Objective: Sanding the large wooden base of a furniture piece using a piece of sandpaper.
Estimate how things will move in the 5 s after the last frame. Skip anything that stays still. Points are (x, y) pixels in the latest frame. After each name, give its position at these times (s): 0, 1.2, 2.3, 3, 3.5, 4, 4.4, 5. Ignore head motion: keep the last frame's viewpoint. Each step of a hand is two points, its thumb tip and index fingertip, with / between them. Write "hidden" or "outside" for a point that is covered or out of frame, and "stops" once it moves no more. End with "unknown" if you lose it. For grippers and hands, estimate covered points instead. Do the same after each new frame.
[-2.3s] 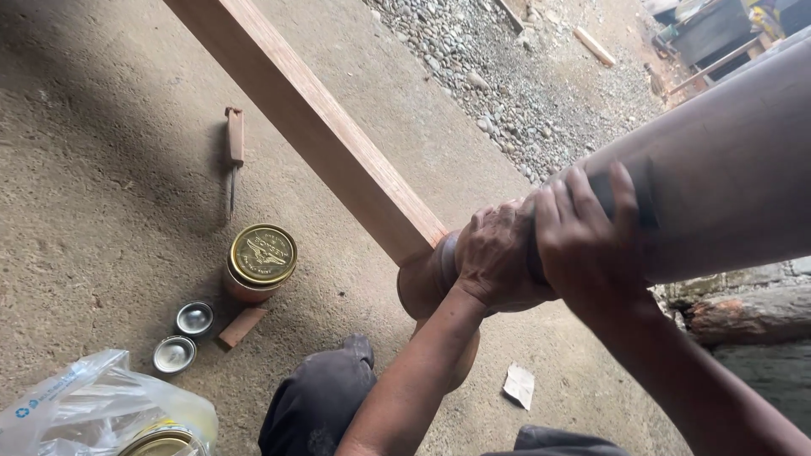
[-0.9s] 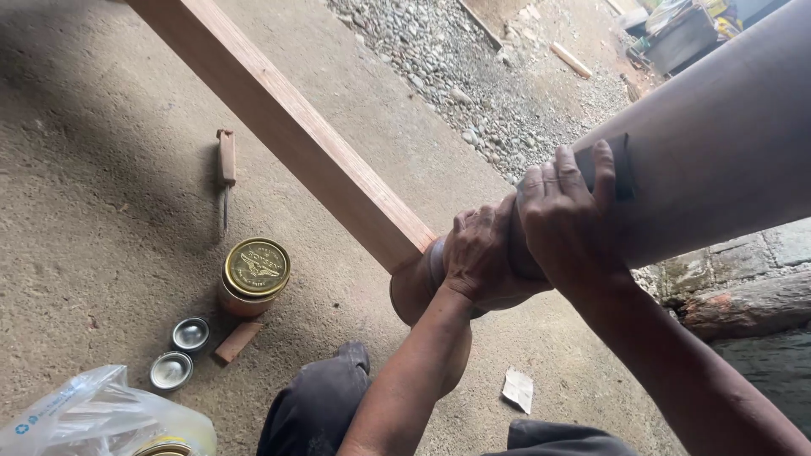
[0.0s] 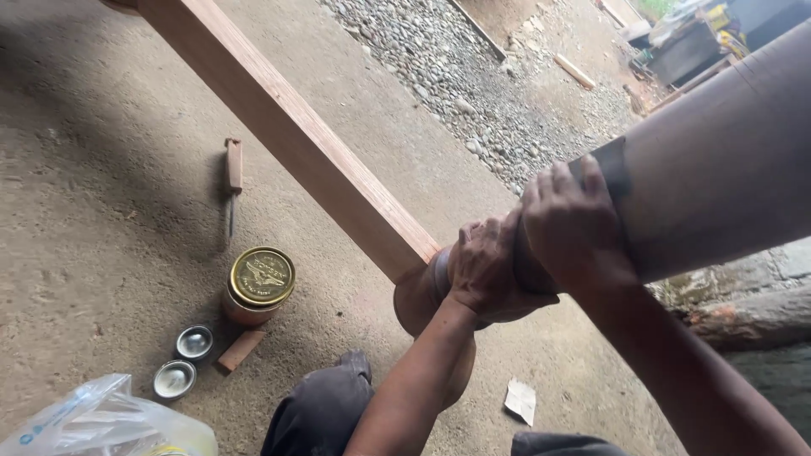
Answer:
dark folded sandpaper: (601, 175) (568, 206) (609, 272) (644, 273) (627, 267) (656, 289) (659, 292) (650, 296)
left hand: (556, 300)/(517, 207) (525, 253)/(511, 211) (530, 273)/(519, 212) (545, 282)/(524, 215) (540, 270)/(529, 220) (555, 278)/(536, 214) (554, 282)/(537, 220) (548, 290)/(523, 213)
right hand: (538, 206)/(544, 201) (496, 226)/(508, 205) (544, 301)/(539, 271) (568, 305)/(579, 275) (563, 302)/(570, 267) (585, 315)/(601, 285) (590, 313)/(602, 290) (578, 328)/(589, 298)

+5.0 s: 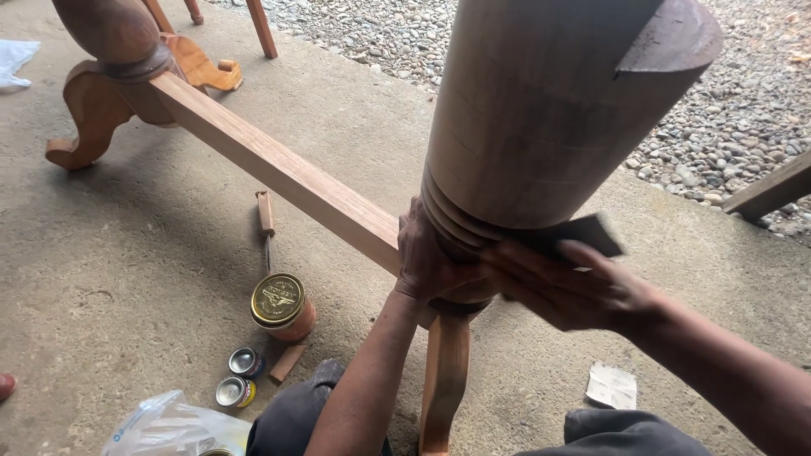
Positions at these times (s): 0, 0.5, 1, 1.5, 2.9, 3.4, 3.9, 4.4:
dark folded sandpaper: (570, 238) (504, 223) (662, 217) (447, 294) (593, 214) (641, 251) (692, 259) (595, 257)
left hand: (494, 259)/(437, 190) (466, 245)/(437, 205) (494, 276)/(444, 205) (412, 392)/(396, 358) (590, 248)/(616, 211) (649, 251)/(620, 231) (707, 336)/(685, 281) outside
right hand: (503, 294)/(486, 260) (450, 275)/(435, 243) (630, 243)/(625, 225) (543, 272)/(518, 248) (513, 271)/(511, 274) (684, 265)/(640, 235) (741, 262)/(725, 240) (609, 237)/(598, 240)

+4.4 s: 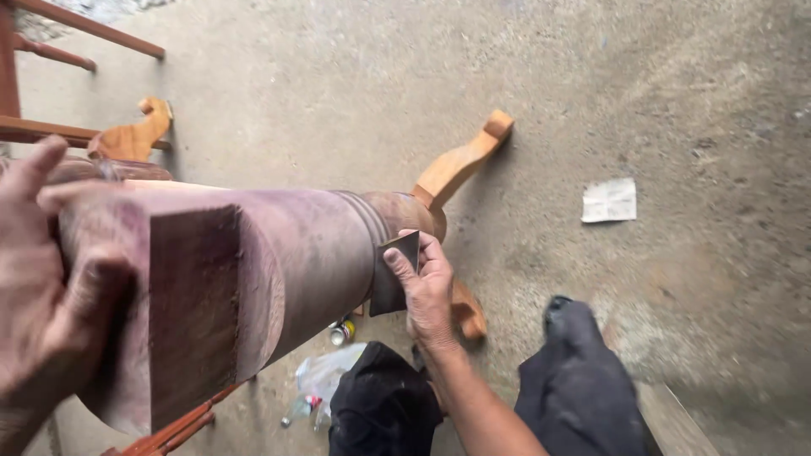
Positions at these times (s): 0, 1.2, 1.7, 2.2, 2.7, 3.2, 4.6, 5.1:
dark folded sandpaper: (394, 274) (392, 224) (399, 238) (400, 236) (393, 211) (374, 192) (402, 284) (402, 253)
left hand: (122, 256)/(85, 157) (151, 245)/(121, 178) (148, 266)/(130, 197) (151, 295)/(141, 215) (142, 295)/(132, 220) (158, 273)/(131, 205) (141, 301)/(126, 223) (125, 296)/(125, 223)
right hand: (395, 250)/(405, 236) (377, 218)/(387, 223) (387, 229)/(392, 235) (376, 217)/(387, 228) (367, 202)/(377, 207) (361, 199)/(369, 198) (395, 260)/(400, 266) (382, 233)/(388, 242)

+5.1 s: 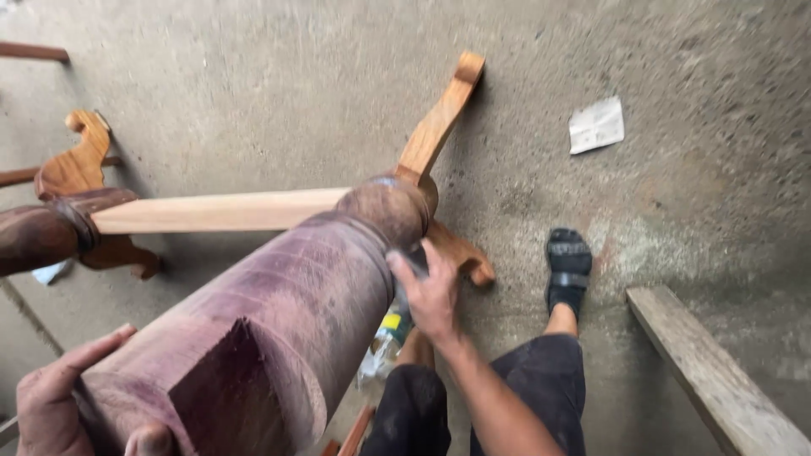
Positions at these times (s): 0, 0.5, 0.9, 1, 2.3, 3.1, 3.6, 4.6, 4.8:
dark folded sandpaper: (411, 263) (388, 223) (361, 205) (367, 205) (359, 226) (352, 232) (338, 236) (312, 224) (321, 225)
left hand: (155, 410)/(123, 329) (159, 412)/(131, 329) (159, 408)/(120, 331) (159, 408)/(113, 336) (195, 431)/(122, 370) (170, 429)/(94, 369) outside/(126, 404) (179, 399)/(187, 357) (142, 387)/(149, 357)
right hand: (385, 249)/(393, 253) (370, 227)/(379, 226) (346, 216)/(358, 215) (351, 224)/(360, 221) (337, 232)/(345, 227) (326, 237)/(334, 232) (314, 246)/(324, 241) (303, 239)/(313, 236) (311, 245)/(323, 239)

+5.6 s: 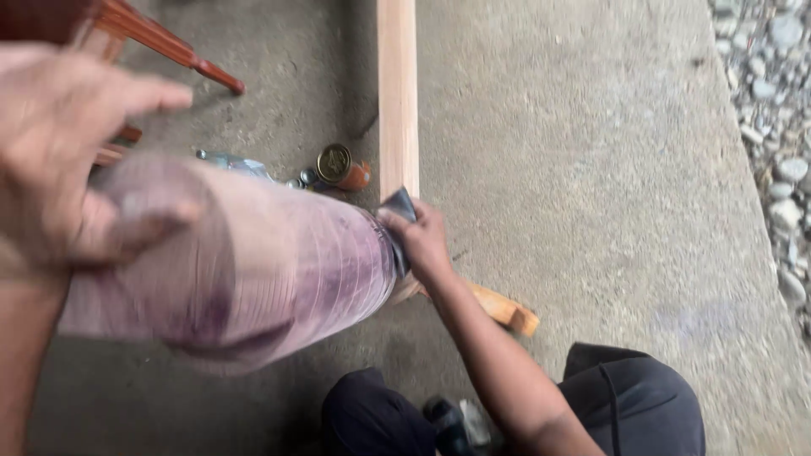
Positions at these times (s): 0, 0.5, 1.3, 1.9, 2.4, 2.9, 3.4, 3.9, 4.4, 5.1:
dark folded sandpaper: (398, 218) (404, 232) (393, 233) (404, 246) (389, 222) (392, 297) (392, 277) (397, 240) (399, 273) (394, 222)
left hand: (212, 204)/(168, 101) (90, 272)/(90, 178) (44, 281)/(74, 207) (75, 214)/(104, 223) (88, 246)/(123, 196) (68, 251)/(112, 193) (44, 281)/(88, 210) (68, 268)/(105, 210) (87, 211)/(107, 228) (111, 253)/(127, 224)
right hand: (384, 216)/(385, 215) (388, 229)/(388, 225) (383, 231)/(389, 229) (394, 237)/(398, 237) (376, 227)/(378, 227) (382, 279)/(380, 266) (382, 257)/(382, 244) (384, 244)/(384, 233) (383, 260)/(384, 246) (382, 229)/(383, 229)

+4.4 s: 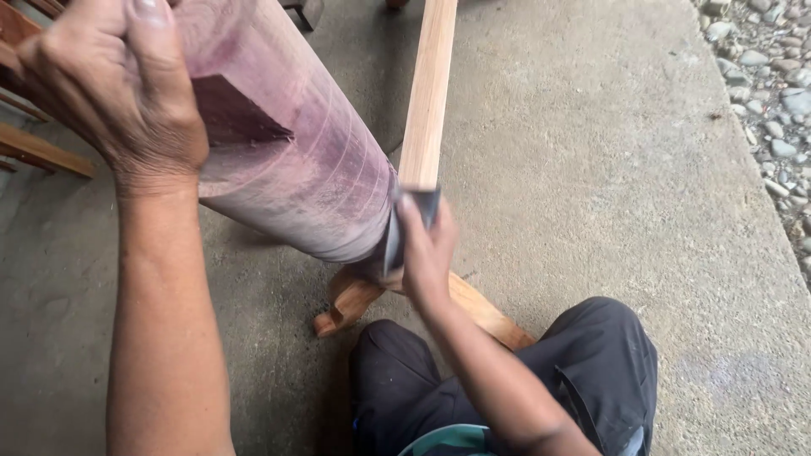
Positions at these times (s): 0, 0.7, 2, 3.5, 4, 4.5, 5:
dark folded sandpaper: (414, 215) (413, 170) (411, 207) (407, 194) (417, 202) (423, 171) (409, 236)
left hand: (145, 9)/(149, 72) (164, 25)/(174, 52) (146, 31)/(178, 21) (164, 45)/(172, 35) (179, 54)/(199, 43) (200, 60)/(221, 50) (202, 51)/(225, 70)
right hand: (400, 196)/(402, 188) (401, 173)/(401, 179) (399, 184)/(400, 192) (395, 187)/(401, 179) (403, 184)/(410, 179) (406, 170)/(410, 174) (404, 209)/(409, 213)

